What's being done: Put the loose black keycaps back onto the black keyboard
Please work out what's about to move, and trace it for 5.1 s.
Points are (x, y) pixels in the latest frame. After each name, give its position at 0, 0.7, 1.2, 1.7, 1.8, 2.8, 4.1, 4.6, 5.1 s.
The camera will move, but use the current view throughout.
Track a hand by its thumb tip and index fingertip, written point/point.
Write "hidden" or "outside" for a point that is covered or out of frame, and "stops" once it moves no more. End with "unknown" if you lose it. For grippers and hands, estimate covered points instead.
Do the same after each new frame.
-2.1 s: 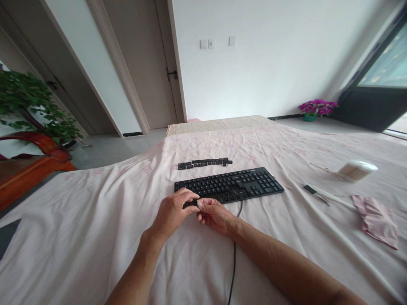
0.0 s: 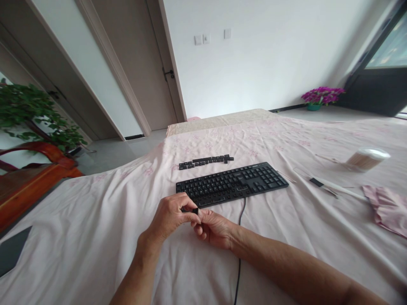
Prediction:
left hand: (199, 216)/(194, 213) (196, 215)/(195, 211) (197, 208)/(198, 203) (174, 194)/(175, 187) stops

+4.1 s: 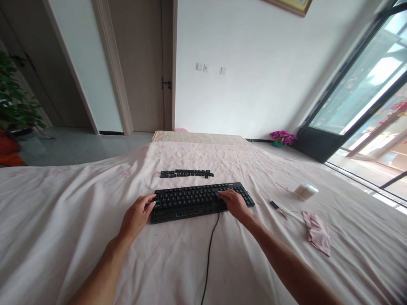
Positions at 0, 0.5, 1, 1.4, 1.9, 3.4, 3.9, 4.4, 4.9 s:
right hand: (226, 197)/(217, 192) (221, 184)/(217, 181) (211, 176)/(208, 174) (207, 178)/(207, 177) (206, 180)/(207, 178) (217, 198)/(214, 197) (215, 198)/(215, 200) (221, 203)/(215, 200) (237, 200)/(229, 192)

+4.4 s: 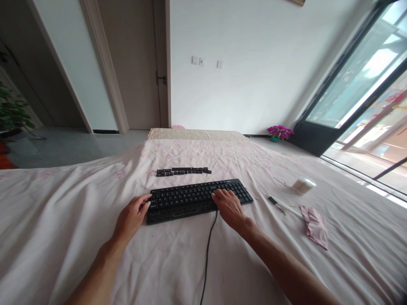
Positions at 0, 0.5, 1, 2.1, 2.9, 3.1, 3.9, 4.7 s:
left hand: (148, 202)/(151, 196) (147, 203)/(151, 196) (148, 204)/(150, 196) (148, 203)/(150, 196) (155, 203)/(158, 195) (163, 205)/(163, 192) (171, 213)/(170, 196) (151, 200)/(157, 193)
right hand: (219, 200)/(212, 198) (235, 197)/(227, 189) (240, 195)/(236, 188) (240, 196)/(235, 190) (239, 194)/(236, 186) (232, 195)/(232, 186) (230, 196)/(231, 187) (176, 180)/(172, 178)

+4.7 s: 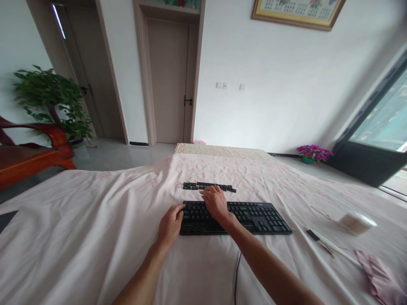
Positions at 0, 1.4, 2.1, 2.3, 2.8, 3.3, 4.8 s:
wide black keycap: (186, 187) (185, 189) (185, 205) (186, 208) (187, 208) (189, 211) (195, 217)
right hand: (204, 196)/(200, 193) (186, 191)/(185, 190) (187, 208)/(187, 205) (188, 211)/(189, 206) (190, 212)/(189, 207) (189, 221)/(188, 203) (198, 218)/(195, 215)

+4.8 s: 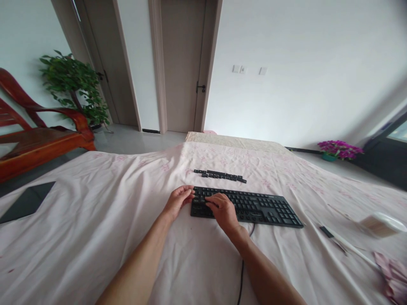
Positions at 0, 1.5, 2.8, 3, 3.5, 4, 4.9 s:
right hand: (208, 202)/(205, 199) (199, 206)/(199, 211) (200, 209)/(196, 207) (199, 208)/(195, 207) (199, 208)/(195, 207) (199, 208)/(194, 207) (205, 206)/(199, 201)

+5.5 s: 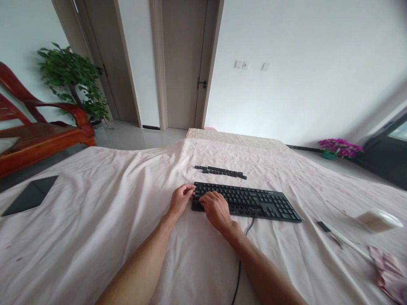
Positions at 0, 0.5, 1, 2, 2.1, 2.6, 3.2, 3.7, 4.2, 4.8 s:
left hand: (194, 191)/(196, 187) (195, 191)/(196, 188) (195, 194)/(197, 190) (193, 190)/(194, 188) (193, 190)/(194, 188) (194, 190)/(194, 189) (194, 191)/(195, 189) (196, 194)/(196, 190) (195, 198)/(198, 191) (198, 201)/(197, 188)
right hand: (203, 202)/(201, 203) (201, 203)/(199, 201) (200, 202)/(198, 202) (204, 200)/(201, 196) (204, 201)/(201, 197) (201, 203)/(198, 201) (200, 203)/(200, 206) (201, 203)/(200, 206) (203, 206)/(199, 206) (213, 199)/(204, 194)

